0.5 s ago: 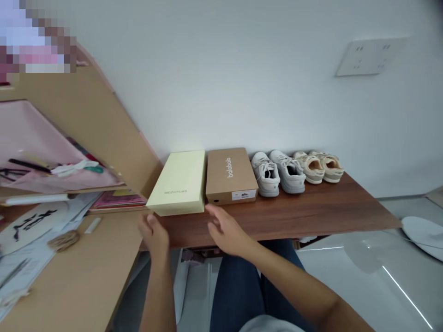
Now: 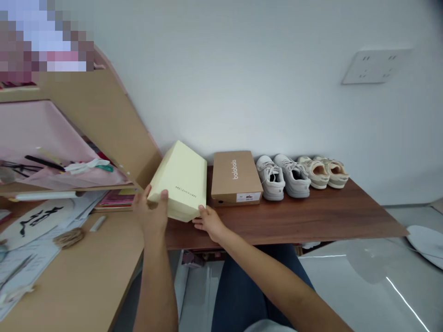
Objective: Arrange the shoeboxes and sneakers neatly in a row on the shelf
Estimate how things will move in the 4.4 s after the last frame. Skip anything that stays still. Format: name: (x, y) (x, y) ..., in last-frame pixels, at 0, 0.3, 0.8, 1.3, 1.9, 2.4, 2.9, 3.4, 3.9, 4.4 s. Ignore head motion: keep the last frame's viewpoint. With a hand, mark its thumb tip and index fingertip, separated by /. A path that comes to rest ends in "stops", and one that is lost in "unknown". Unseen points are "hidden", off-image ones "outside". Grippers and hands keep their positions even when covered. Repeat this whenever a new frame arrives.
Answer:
pale yellow shoebox: (180, 181) (181, 171) (182, 182) stops
white sneaker with gray sole: (271, 178) (271, 178) (271, 178) (271, 178) (271, 178) (271, 178) (271, 178) (271, 178) (275, 168) (274, 172)
white sneaker with gray sole: (293, 176) (293, 176) (293, 176) (293, 176) (293, 176) (293, 176) (293, 176) (293, 176) (303, 168) (302, 173)
right hand: (199, 204)/(195, 208) (194, 206)/(189, 206) (239, 222)/(236, 222) (260, 192)/(262, 182) (257, 186)/(260, 176) (260, 192)/(246, 191) (264, 191)/(259, 186) (302, 183)/(303, 175) (318, 177)/(316, 175) (335, 181)/(335, 177)

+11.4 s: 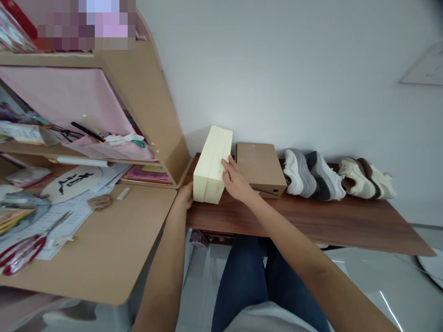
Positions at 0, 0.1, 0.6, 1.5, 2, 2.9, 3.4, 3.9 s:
right hand: (221, 170)/(220, 159) (223, 170)/(222, 160) (215, 172)/(224, 162) (217, 185)/(229, 174) (239, 177)/(244, 159) (271, 172)/(275, 162) (272, 175)/(278, 165) (271, 174)/(270, 167)

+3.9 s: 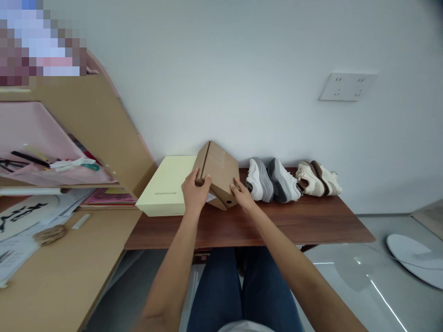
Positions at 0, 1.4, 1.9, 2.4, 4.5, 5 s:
right hand: (231, 184)/(234, 178) (228, 175)/(225, 170) (237, 175)/(233, 167) (249, 175)/(245, 165) unknown

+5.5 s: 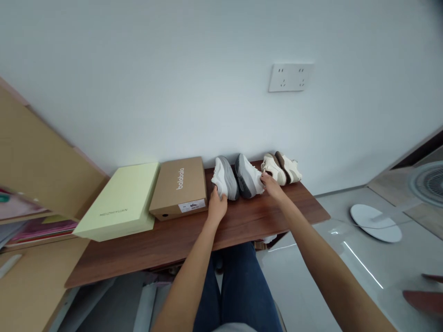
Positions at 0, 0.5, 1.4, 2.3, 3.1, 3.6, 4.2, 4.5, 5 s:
white sneaker with gray sole: (249, 176) (249, 176) (243, 175) (239, 175) stops
cream sneaker with brown sole: (273, 170) (273, 170) (273, 170) (273, 170) (273, 169) (271, 170) (271, 170) (269, 168) (265, 163)
cream sneaker with brown sole: (289, 168) (289, 168) (289, 168) (289, 168) (288, 166) (287, 168) (286, 168) (288, 168) (281, 164)
left hand: (224, 196)/(218, 186) (223, 194)/(222, 189) (228, 192)/(227, 187) (227, 193)/(228, 186) (274, 190)/(273, 180) (275, 188)/(270, 179) (277, 181)/(274, 180) (277, 177)/(273, 174) (274, 179)/(271, 175)
right hand: (263, 176)/(258, 176) (257, 185)/(254, 184) (246, 186)/(244, 180) (241, 188)/(240, 183) (295, 177)/(292, 173) (299, 178)/(298, 172) (293, 179)/(294, 176) (293, 177)/(292, 172) (286, 177)/(284, 170)

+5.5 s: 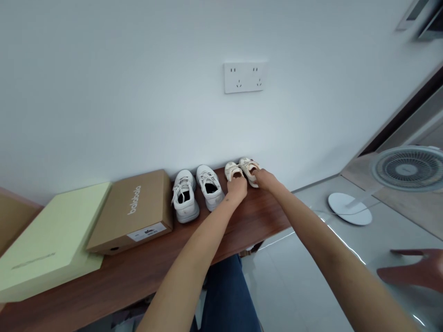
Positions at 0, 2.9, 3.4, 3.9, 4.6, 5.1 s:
white sneaker with gray sole: (185, 196) (184, 187) (194, 191) (190, 195) stops
white sneaker with gray sole: (210, 187) (214, 182) (221, 184) (218, 186) stops
cream sneaker with brown sole: (234, 173) (235, 178) (235, 178) (235, 178) (249, 169) (239, 177)
cream sneaker with brown sole: (251, 171) (251, 173) (251, 173) (251, 173) (263, 166) (256, 169)
left hand: (245, 188)/(243, 182) (195, 203)/(188, 198) (187, 207)/(186, 207) unknown
right hand: (255, 183)/(252, 177) (212, 199)/(226, 185) (225, 191)/(223, 190) (245, 188)/(248, 193) (269, 171)/(267, 171) (268, 174)/(272, 172)

